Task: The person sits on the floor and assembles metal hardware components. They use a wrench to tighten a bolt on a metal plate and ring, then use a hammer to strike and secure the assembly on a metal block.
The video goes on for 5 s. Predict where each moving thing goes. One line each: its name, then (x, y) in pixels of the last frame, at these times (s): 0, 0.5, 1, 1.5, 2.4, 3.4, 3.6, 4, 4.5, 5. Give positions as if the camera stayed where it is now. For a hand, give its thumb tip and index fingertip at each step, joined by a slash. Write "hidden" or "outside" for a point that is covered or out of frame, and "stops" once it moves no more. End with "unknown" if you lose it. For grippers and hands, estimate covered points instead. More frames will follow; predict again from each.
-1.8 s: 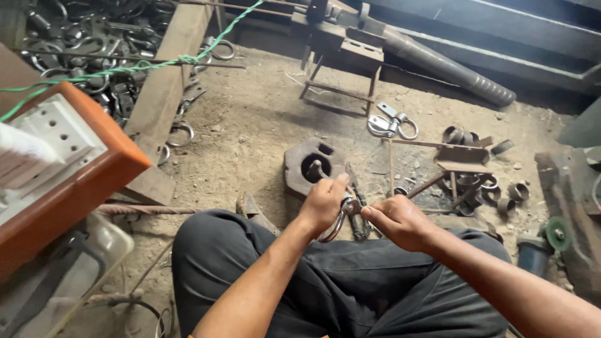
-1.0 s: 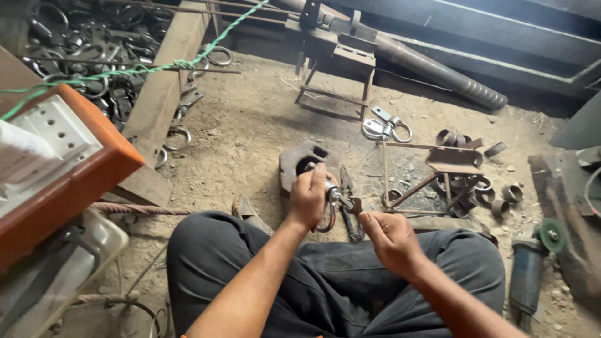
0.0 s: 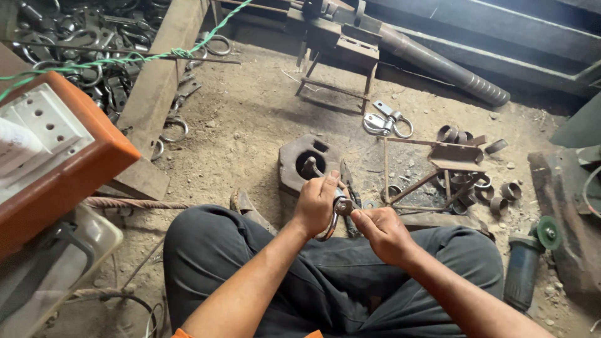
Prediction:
shiny metal plate and ring assembly: (334, 213) (336, 218) (335, 221) (339, 214) (339, 222) (344, 216) (341, 223) (340, 221) (334, 222) (342, 219)
dark open-end wrench: (361, 216) (371, 217) (367, 213) (363, 221) (369, 211) (379, 216) (372, 215) (369, 219) (363, 223) (363, 216)
left hand: (334, 172)/(344, 191) (347, 178)/(350, 203) (349, 183)/(354, 208) (343, 176)/(351, 200) (351, 183)/(355, 210) (346, 181)/(353, 202) (349, 186)/(351, 207) (345, 181)/(345, 202) (340, 186)/(346, 203) (337, 189)/(340, 189)
right hand: (355, 212)/(370, 234) (368, 215)/(385, 230) (362, 212)/(386, 222) (361, 220)/(371, 237) (363, 212)/(393, 220) (374, 216)/(396, 227) (369, 216)/(394, 220) (363, 217)/(384, 231) (350, 223)/(370, 229) (353, 227)/(348, 220)

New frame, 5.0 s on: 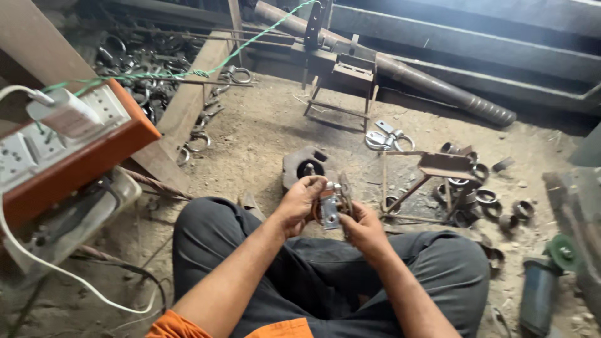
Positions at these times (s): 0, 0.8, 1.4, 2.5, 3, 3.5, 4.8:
shiny metal plate and ring assembly: (329, 207) (316, 190) (310, 184) (303, 174) (330, 176) (343, 169) (334, 177)
dark open-end wrench: (348, 205) (349, 203) (348, 198) (362, 184) (356, 184) (392, 184) (373, 197)
left hand: (321, 178)/(327, 180) (315, 177)/(320, 190) (306, 170)/(314, 174) (305, 165)/(306, 177) (343, 166)/(339, 161) (354, 152)/(355, 148) (343, 152)/(344, 155)
right hand: (338, 214)/(335, 209) (338, 205)/(333, 203) (337, 202)/(333, 198) (358, 194)/(351, 196) (356, 188)/(345, 190) (395, 185)/(385, 194) (374, 196)/(358, 190)

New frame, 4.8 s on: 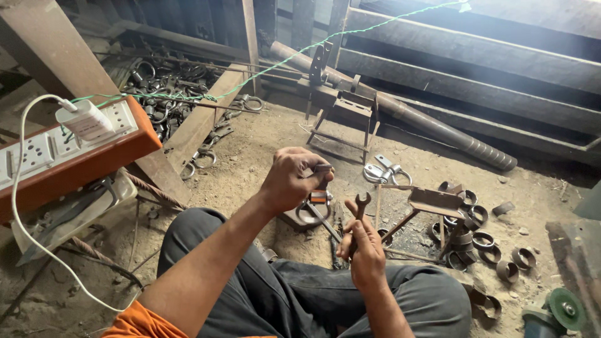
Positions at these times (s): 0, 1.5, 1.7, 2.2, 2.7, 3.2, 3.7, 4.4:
shiny metal plate and ring assembly: (317, 195) (318, 206) (315, 210) (316, 210) (333, 224) (337, 220) (323, 222) (289, 195)
dark open-end wrench: (358, 222) (359, 224) (338, 226) (374, 220) (369, 222) (374, 219) (357, 219) (372, 202)
left hand: (327, 173)/(329, 177) (323, 188)/(329, 186) (328, 189)/(330, 187) (323, 191)/(326, 187) (345, 219)/(348, 208) (337, 218)/(344, 199) (326, 215)/(330, 202) (271, 179)/(295, 184)
right hand: (358, 222)/(344, 214) (343, 234)/(339, 224) (335, 243)/(332, 247) (352, 227)/(350, 221) (354, 231)/(348, 233) (359, 230)/(352, 230) (344, 228)/(337, 228) (361, 210)/(361, 210)

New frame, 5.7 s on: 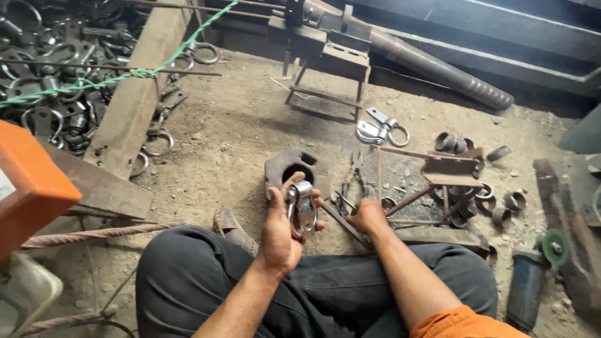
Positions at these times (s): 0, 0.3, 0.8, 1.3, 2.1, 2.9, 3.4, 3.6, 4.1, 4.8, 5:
shiny metal plate and ring assembly: (302, 207) (305, 208) (303, 204) (316, 219) (315, 224) (330, 234) (326, 228) (327, 224) (325, 231) (314, 244) (320, 249)
dark open-end wrench: (363, 192) (360, 192) (365, 205) (373, 229) (380, 236) (358, 260) (339, 271) (343, 275) (350, 275) (368, 265) (375, 232)
silver open-end wrench: (347, 204) (343, 205) (363, 205) (347, 236) (367, 220) (371, 237) (363, 247) (363, 244) (363, 246) (279, 220) (292, 223)
left hand: (269, 189)/(301, 174) (274, 189)/(307, 176) (277, 194)/(299, 176) (296, 214)/(316, 196) (297, 217)/(319, 209) (323, 232)/(329, 218) (338, 231)/(331, 212) (327, 223)/(330, 209) (329, 231)/(331, 214) (288, 216)/(330, 207) (295, 219)/(338, 208)
right hand: (347, 221)/(356, 217) (345, 222)/(355, 216) (365, 219)/(367, 219) (358, 244)/(356, 247) (370, 241)/(363, 238) (355, 232)/(353, 223) (349, 236)/(343, 232) (352, 239)/(342, 229) (352, 246)/(346, 227) (375, 239)/(360, 228) (372, 248)/(368, 223)

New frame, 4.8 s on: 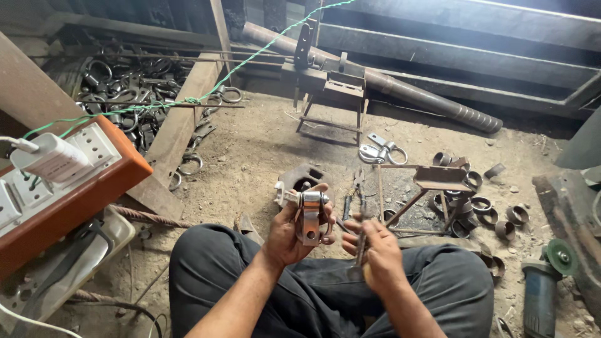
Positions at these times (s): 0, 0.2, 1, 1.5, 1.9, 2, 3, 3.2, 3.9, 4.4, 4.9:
shiny metal plate and ring assembly: (312, 216) (317, 219) (331, 248) (330, 250) (332, 251) (333, 250) (328, 224) (325, 221) (333, 221) (339, 244) (339, 236)
dark open-end wrench: (362, 246) (361, 209) (375, 219) (375, 231) (376, 243) (377, 241) (401, 254) (397, 261) (364, 254) (382, 250) (375, 245)
silver open-end wrench: (285, 196) (295, 198) (314, 209) (321, 207) (347, 224) (353, 236) (363, 240) (363, 243) (356, 250) (366, 252) (365, 246)
left hand: (292, 193)/(325, 187) (297, 195)/(331, 187) (323, 214)/(350, 224) (325, 216)/(351, 224) (324, 214)/(351, 224) (324, 214)/(351, 224) (341, 229)/(329, 198) (345, 231)/(326, 196) (354, 238)/(334, 204) (332, 253)/(341, 240) (333, 243)/(343, 232)
right hand: (366, 223)/(354, 215) (360, 221)/(356, 202) (365, 241)/(356, 229) (364, 247)/(358, 236) (364, 248)/(362, 235) (366, 248)/(366, 234) (370, 242)/(372, 235) (371, 245)/(368, 240) (354, 260)/(347, 239) (379, 260)/(360, 245) (367, 251)/(361, 240)

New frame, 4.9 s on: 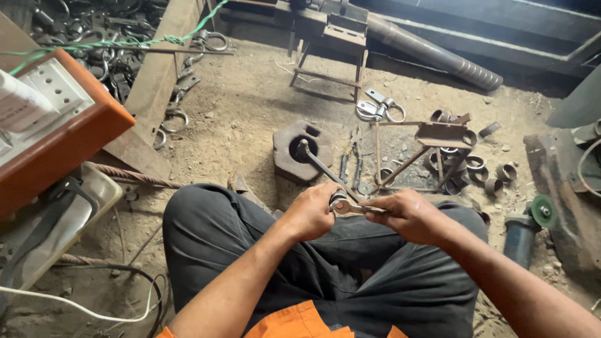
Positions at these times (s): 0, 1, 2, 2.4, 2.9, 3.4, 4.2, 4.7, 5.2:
shiny metal plate and ring assembly: (337, 201) (337, 191) (341, 202) (327, 220) (346, 243) (346, 251) (356, 251) (357, 284) (355, 292)
dark open-end wrench: (374, 209) (373, 221) (385, 252) (377, 213) (391, 234) (415, 219) (404, 235) (395, 260) (390, 273)
silver open-end wrench: (362, 210) (356, 215) (364, 262) (307, 265) (317, 262) (319, 261) (328, 280) (333, 274) (340, 267)
left hand: (330, 208)/(341, 197) (338, 196)/(342, 179) (346, 222)/(360, 189) (298, 186)/(345, 189) (326, 193)/(379, 209) (339, 200)/(378, 219) (344, 205)/(363, 220) (353, 280)/(354, 257) (347, 280)/(360, 280)
right hand: (366, 216)/(358, 205) (359, 223)/(349, 215) (400, 251)/(366, 233) (382, 227)/(373, 210) (386, 244)/(378, 225) (394, 235)/(378, 225) (357, 272)/(371, 214) (369, 296)/(375, 268) (361, 294)/(370, 279)

